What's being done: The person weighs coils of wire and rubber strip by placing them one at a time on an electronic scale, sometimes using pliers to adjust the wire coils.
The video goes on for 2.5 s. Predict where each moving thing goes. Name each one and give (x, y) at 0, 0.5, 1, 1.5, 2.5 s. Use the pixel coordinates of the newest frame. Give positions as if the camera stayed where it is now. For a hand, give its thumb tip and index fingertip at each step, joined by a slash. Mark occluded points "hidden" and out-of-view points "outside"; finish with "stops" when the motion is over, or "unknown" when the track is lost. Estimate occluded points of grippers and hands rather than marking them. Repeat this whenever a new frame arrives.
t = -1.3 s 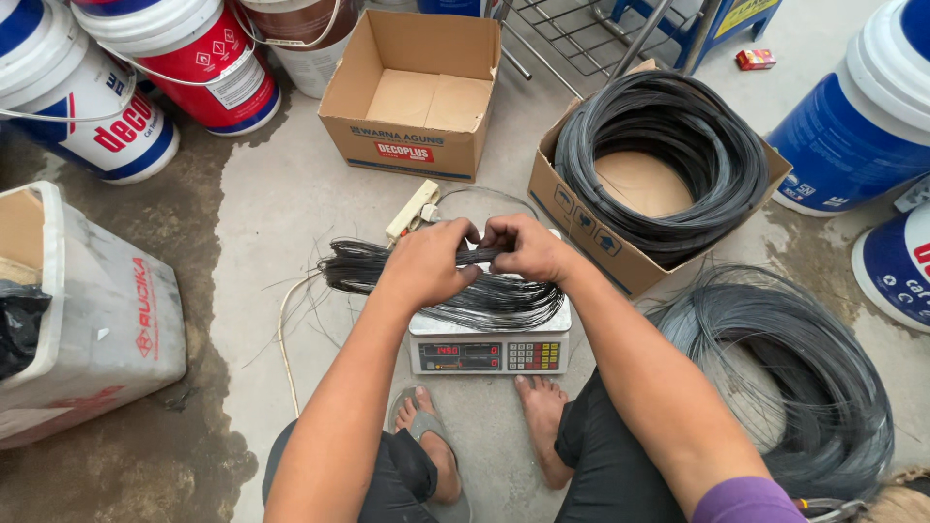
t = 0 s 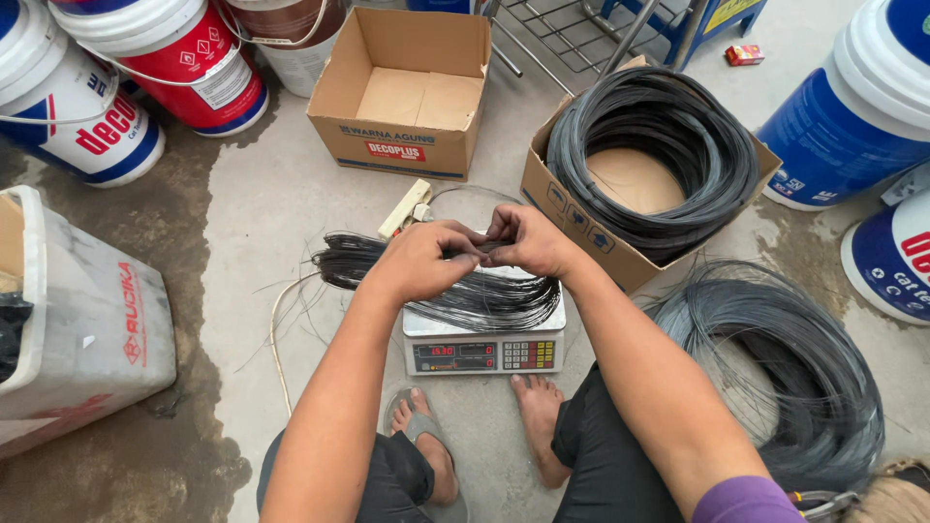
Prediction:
left hand: (474, 262)/(478, 262) (468, 266)/(458, 243) (465, 261)/(467, 213) (475, 267)/(477, 252) (471, 262)/(452, 226)

